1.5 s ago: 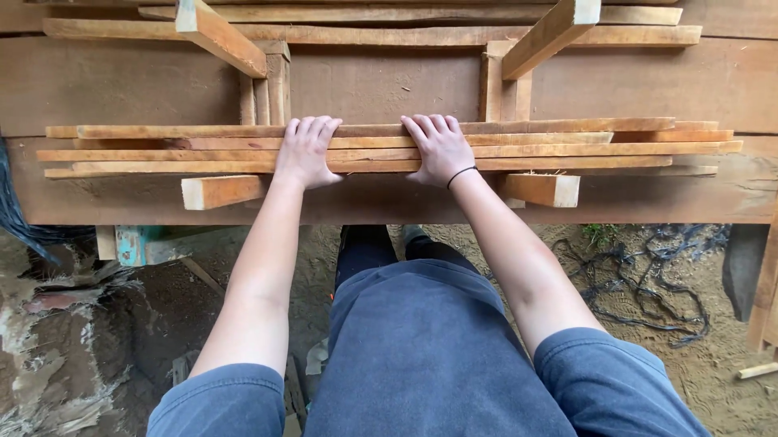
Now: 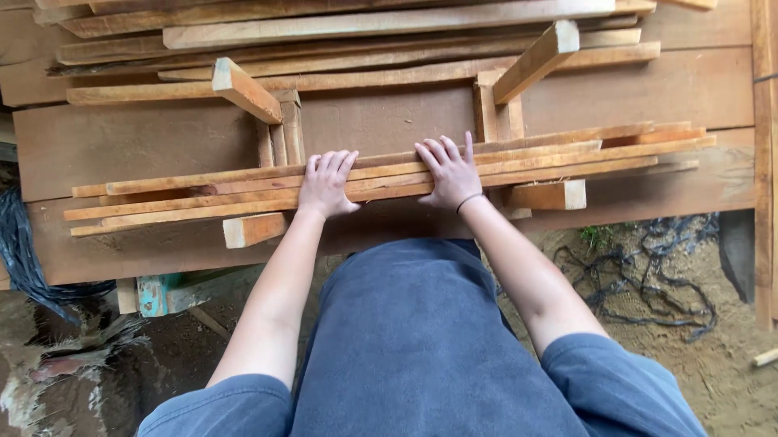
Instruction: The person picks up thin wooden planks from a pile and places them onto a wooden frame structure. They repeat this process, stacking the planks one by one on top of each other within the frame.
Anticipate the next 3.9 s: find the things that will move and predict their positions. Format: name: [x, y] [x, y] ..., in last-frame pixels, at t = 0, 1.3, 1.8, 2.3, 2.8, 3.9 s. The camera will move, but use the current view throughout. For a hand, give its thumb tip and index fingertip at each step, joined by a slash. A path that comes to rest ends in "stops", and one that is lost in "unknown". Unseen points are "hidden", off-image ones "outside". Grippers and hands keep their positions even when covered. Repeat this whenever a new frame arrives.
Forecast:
thin plank with dark pointed tip: [371, 194] [392, 147] [393, 151] [403, 172] [399, 172] [407, 184]
long orange wooden plank: [379, 183] [406, 134] stops
shorter plank with dark knotted end: [399, 169] [415, 120] stops
brown plank with rounded end: [382, 160] [403, 110] stops
left hand: [352, 206]/[355, 152] [331, 111]/[334, 149] [354, 190]/[332, 154] [356, 211]/[338, 180] [349, 193]/[331, 173] [366, 198]/[354, 187]
right hand: [422, 200]/[417, 145] [479, 110]/[462, 135] [451, 179]/[473, 141] [458, 198]/[477, 166] [452, 176]/[468, 156] [456, 191]/[464, 170]

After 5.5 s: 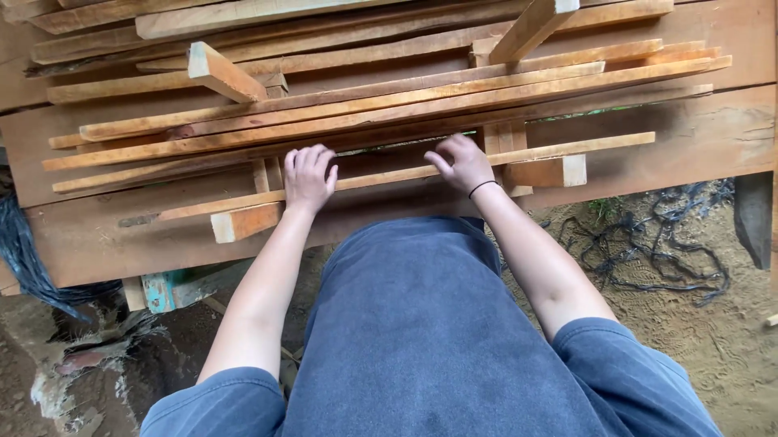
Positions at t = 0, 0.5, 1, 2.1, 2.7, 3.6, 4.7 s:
long pale wooden plank: [384, 135] [383, 153] [386, 160] [380, 176] stops
long orange wooden plank: [383, 114] [383, 114] [383, 114] [383, 114] [383, 114] [375, 160] [374, 162]
left hand: [336, 167]/[332, 155] [348, 173]/[330, 150] [341, 158]/[326, 164] [346, 170]/[339, 146] [353, 171]/[323, 138] [332, 156]/[326, 173] [335, 160]/[329, 171]
right hand: [428, 157]/[437, 152] [434, 154]/[449, 131] [439, 144]/[456, 145] [434, 152]/[446, 128] [431, 154]/[458, 115] [432, 150]/[449, 150] [429, 151]/[442, 147]

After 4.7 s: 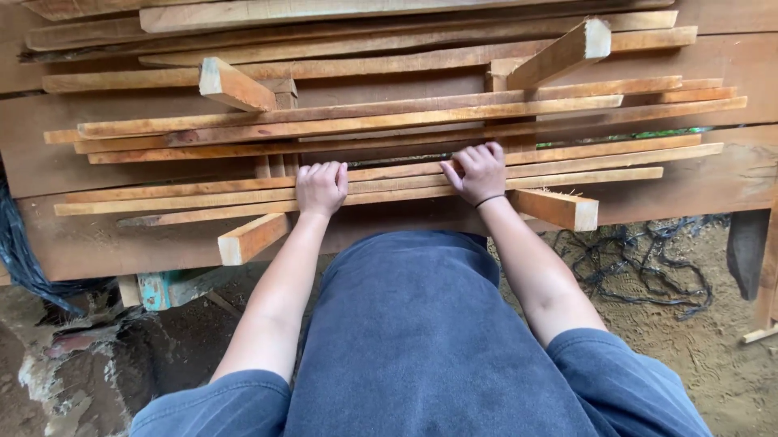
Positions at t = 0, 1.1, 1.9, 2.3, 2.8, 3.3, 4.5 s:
bowed reddish-brown plank: [413, 136] [415, 158] [415, 150] [413, 145] [412, 148] [411, 152] [422, 158]
left hand: [345, 166]/[338, 176] [344, 148]/[337, 159] [351, 153]/[335, 148] [350, 152]/[339, 149] [346, 145]/[335, 158] [350, 146]/[340, 154] [344, 152]/[336, 126]
right hand: [441, 163]/[455, 159] [435, 152]/[459, 160] [436, 154]/[450, 130] [438, 151]/[452, 135] [435, 138]/[455, 148] [437, 147]/[451, 140] [445, 140]/[465, 108]

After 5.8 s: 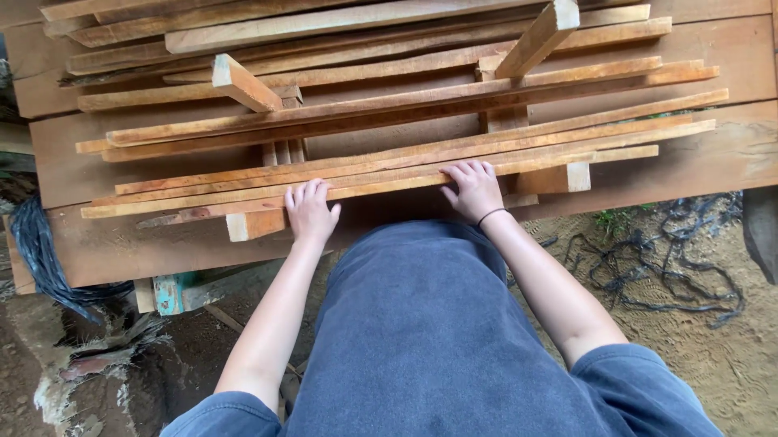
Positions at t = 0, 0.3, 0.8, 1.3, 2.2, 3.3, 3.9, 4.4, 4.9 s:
shorter plank with dark knotted end: [391, 180] [388, 182] [390, 187] [385, 190] stops
brown plank with rounded end: [385, 101] [385, 101] [385, 101] [385, 101] [389, 113] [388, 181] [386, 174] [389, 174] [390, 179]
left hand: [338, 208]/[331, 188] [347, 197]/[344, 184] [343, 208]/[343, 188] [342, 209]/[344, 191] [352, 127]/[342, 113] [368, 167]/[345, 182] [362, 173]/[345, 175] [358, 169]/[349, 180] [364, 169]/[352, 180]
right hand: [444, 190]/[444, 170] [447, 184]/[445, 172] [449, 191]/[448, 172] [446, 191]/[445, 178] [431, 118]/[434, 102] [422, 169]/[436, 166] [413, 176]/[425, 165] [415, 178]/[424, 165] [408, 179]/[425, 169]

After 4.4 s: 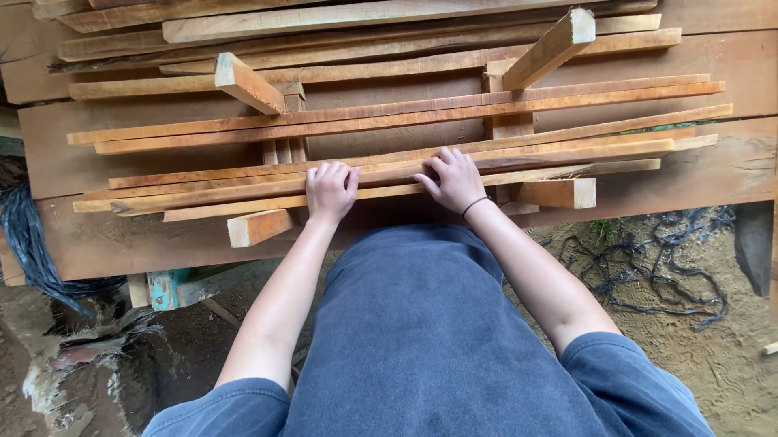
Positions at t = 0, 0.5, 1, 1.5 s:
left hand: [360, 168]/[350, 178] [365, 167]/[353, 178] [372, 181]/[361, 171] [369, 171]/[361, 181]

